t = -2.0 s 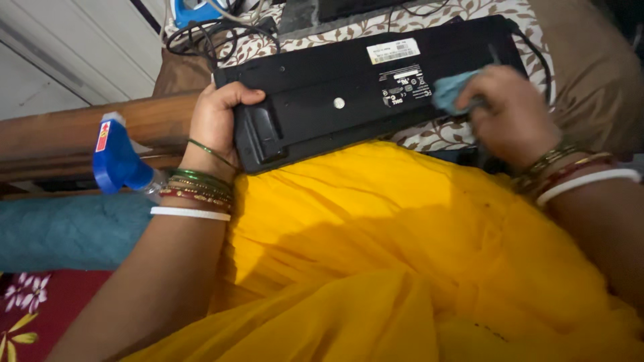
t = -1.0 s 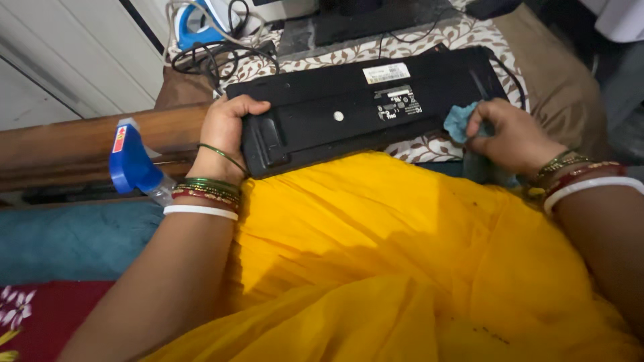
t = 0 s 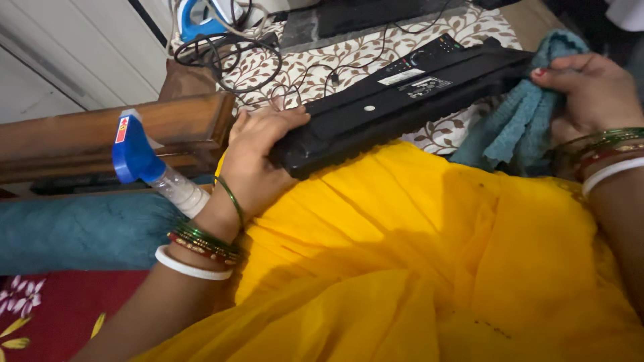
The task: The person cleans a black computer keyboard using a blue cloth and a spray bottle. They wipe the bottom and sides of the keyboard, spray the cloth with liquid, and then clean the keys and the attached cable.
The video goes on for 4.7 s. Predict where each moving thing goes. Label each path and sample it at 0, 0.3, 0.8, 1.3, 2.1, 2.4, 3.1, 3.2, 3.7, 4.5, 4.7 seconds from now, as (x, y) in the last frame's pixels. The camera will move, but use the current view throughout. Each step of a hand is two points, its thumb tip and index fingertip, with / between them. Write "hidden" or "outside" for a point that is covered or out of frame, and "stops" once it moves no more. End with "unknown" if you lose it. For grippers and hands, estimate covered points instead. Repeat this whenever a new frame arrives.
black computer keyboard: (401, 104) (405, 91) (393, 77) (411, 60) (393, 73) (387, 71) (384, 72) (385, 71) (381, 64) (418, 37) (412, 47)
blue cleaning cloth: (521, 113) (526, 98) (489, 97) (409, 85) (468, 95) (520, 99) (536, 87) (541, 84) (461, 114) (564, 135) outside
left hand: (308, 162)/(305, 119) (301, 134)/(293, 102) (300, 120)/(285, 104) (294, 116)/(286, 99) (303, 114)/(296, 101) (290, 105)/(286, 92) (295, 109)/(289, 94) (296, 108)/(289, 94) (288, 98)/(284, 87) (286, 28)/(294, 34) (300, 37)/(305, 44)
right hand: (540, 69)/(556, 61) (561, 57)/(575, 46) (517, 53)/(524, 35) (342, 91)/(317, 81) (492, 55)/(488, 43) (553, 53)/(560, 41) (512, 52)/(526, 38) (510, 53)/(526, 39) (462, 99)/(478, 88) (567, 118)/(574, 113) (609, 75)/(620, 67)

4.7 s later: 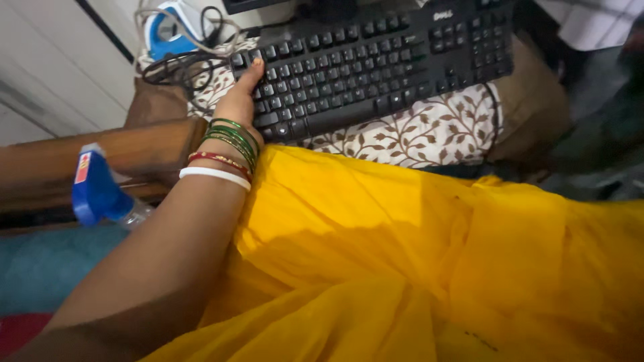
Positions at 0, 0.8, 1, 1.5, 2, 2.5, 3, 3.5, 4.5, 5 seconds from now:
black computer keyboard: (374, 68) (367, 60) (357, 59) (359, 67) (371, 58) (355, 73) (376, 65) (371, 68) (375, 76) (374, 76)
blue cleaning cloth: (609, 141) (472, 77) (453, 80) (415, 117) (355, 82) (391, 100) (360, 84) (367, 109) (274, 113) (254, 101)
left hand: (262, 62)/(269, 69) (262, 60)/(267, 78) (258, 58)/(265, 77) (254, 59)/(264, 74) (240, 60)/(261, 64) (236, 63)/(250, 88) (254, 67)/(268, 88) (254, 76)/(271, 94) (254, 80)/(272, 95) (238, 77)/(270, 88)
right hand: (554, 89)/(562, 81) (503, 35)/(510, 19) (479, 30)/(485, 13) (407, 44)/(399, 31) (291, 84)/(271, 76) (408, 75)/(402, 67) (362, 99)/(354, 86) (379, 105)/(368, 93) (289, 132)/(263, 106) (276, 123)/(256, 103)

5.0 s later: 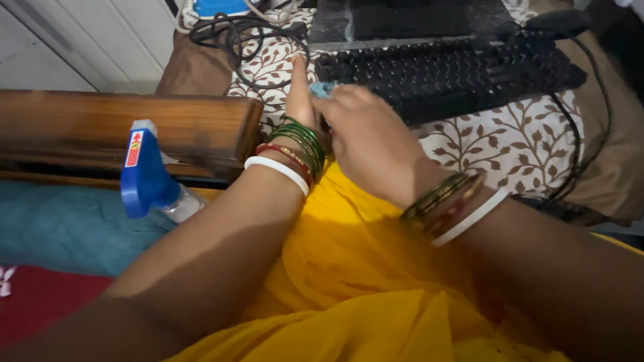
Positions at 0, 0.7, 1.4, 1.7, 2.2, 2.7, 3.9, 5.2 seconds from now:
black computer keyboard: (448, 77) (446, 71) (447, 76) (461, 61) (447, 80) (455, 74) (445, 85) (437, 83)
blue cleaning cloth: (322, 92) (343, 122) (328, 98) (369, 150) (365, 166) (362, 131) (389, 119) (542, 138)
left hand: (295, 55)/(324, 72) (292, 56)/(335, 74) (292, 43)/(346, 66) (310, 38)/(358, 49) (285, 46)/(348, 60) (323, 55)/(355, 63) (321, 59)/(339, 66) (317, 61)/(317, 46)
right hand: (341, 122)/(323, 94) (346, 110)/(326, 95) (351, 140)/(337, 125) (371, 114)/(347, 106) (332, 104)/(314, 72) (338, 64)/(339, 48) (416, 145)/(400, 116) (603, 95)/(603, 77)

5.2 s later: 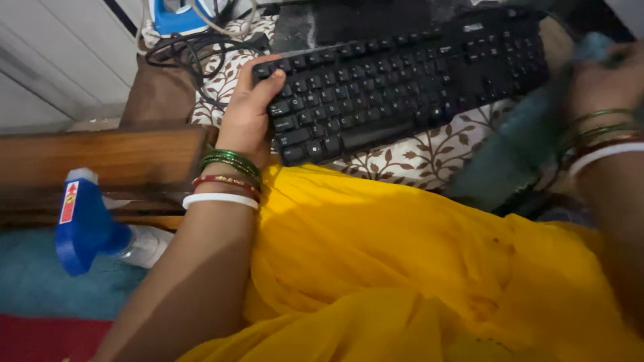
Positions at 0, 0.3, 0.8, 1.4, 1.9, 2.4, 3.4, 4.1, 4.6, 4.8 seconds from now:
black computer keyboard: (404, 88) (405, 77) (382, 64) (361, 109) (374, 109) (355, 100) (297, 66) (291, 75) (238, 85) (238, 85)
blue cleaning cloth: (523, 131) (555, 135) (603, 108) (559, 133) (555, 128) (564, 130) (478, 157) (491, 160) (478, 120) (458, 103)
black remote control: hidden hidden hidden (477, 94) (477, 94) (477, 94) (477, 94) (459, 67) (489, 96) (489, 96)
left hand: (278, 75)/(278, 59) (282, 60)/(276, 44) (271, 34)/(266, 19) (265, 40)/(264, 39) (376, 120)/(379, 140) (340, 90)/(339, 92) (275, 66)/(256, 74) (276, 70)/(250, 65) (418, 98)/(405, 108) (450, 116)/(440, 107)
right hand: (580, 83)/(579, 65) (607, 72)/(583, 65) (624, 45)/(603, 42) (565, 80)/(555, 81) (554, 73)/(545, 78) (562, 77)/(556, 84) (461, 128)/(464, 115) (493, 109)/(525, 73) (489, 57)/(497, 59) (477, 39)/(473, 52)

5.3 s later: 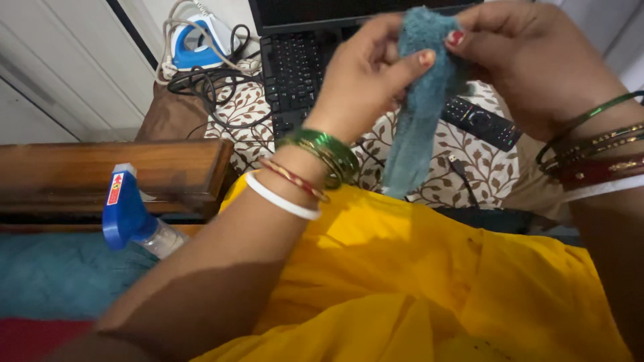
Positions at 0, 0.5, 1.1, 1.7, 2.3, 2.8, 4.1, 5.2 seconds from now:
blue cleaning cloth: (423, 90) (409, 123) (318, 184) (292, 191) (282, 202) (277, 195) (353, 164) (459, 165)
spray bottle with blue nozzle: (141, 223) (141, 223) (128, 227) (201, 201) (204, 197) (198, 202) (140, 207) (144, 218)
left hand: (429, 55)/(413, 49) (354, 53)/(333, 50) (159, 207)/(102, 183) (244, 212)/(223, 191) (239, 209)/(222, 197) (231, 214)/(215, 199) (173, 190)/(131, 181) (298, 136)/(246, 95)
right hand: (459, 36)/(442, 42) (427, 48)/(406, 78) (298, 116)/(292, 136) (285, 165)/(253, 144) (263, 178)/(233, 172) (254, 165)/(230, 156) (354, 99)/(364, 112) (468, 91)/(470, 105)

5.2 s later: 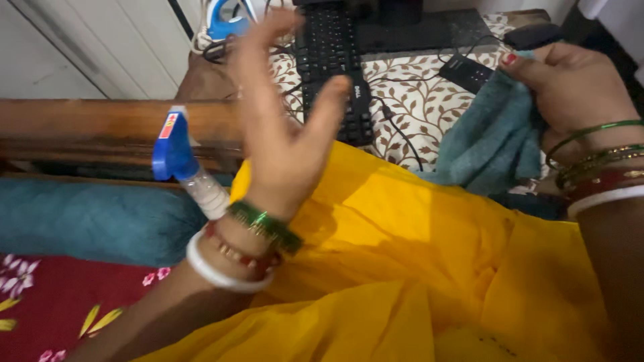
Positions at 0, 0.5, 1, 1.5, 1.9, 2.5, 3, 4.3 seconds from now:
blue cleaning cloth: (493, 136) (498, 127) (434, 122) (436, 156) (430, 130) (425, 124) (418, 121) (392, 111)
black keyboard cable: (397, 129) (409, 152) (417, 138) (422, 145) (417, 141) (416, 142) (414, 146) (422, 153)
left hand: (335, 87)/(291, 42) (412, 122)/(404, 130) (413, 107)/(416, 112) (430, 114)/(429, 115) (419, 112)/(418, 119) (419, 114)/(418, 120) (417, 120)/(418, 126) (415, 133)/(422, 135)
right hand: (510, 57)/(511, 73) (505, 68)/(506, 72) (427, 70)/(420, 79) (395, 94)/(400, 94) (414, 93)/(408, 95) (410, 91)/(415, 105) (421, 123)/(411, 114) (395, 116)/(398, 118)

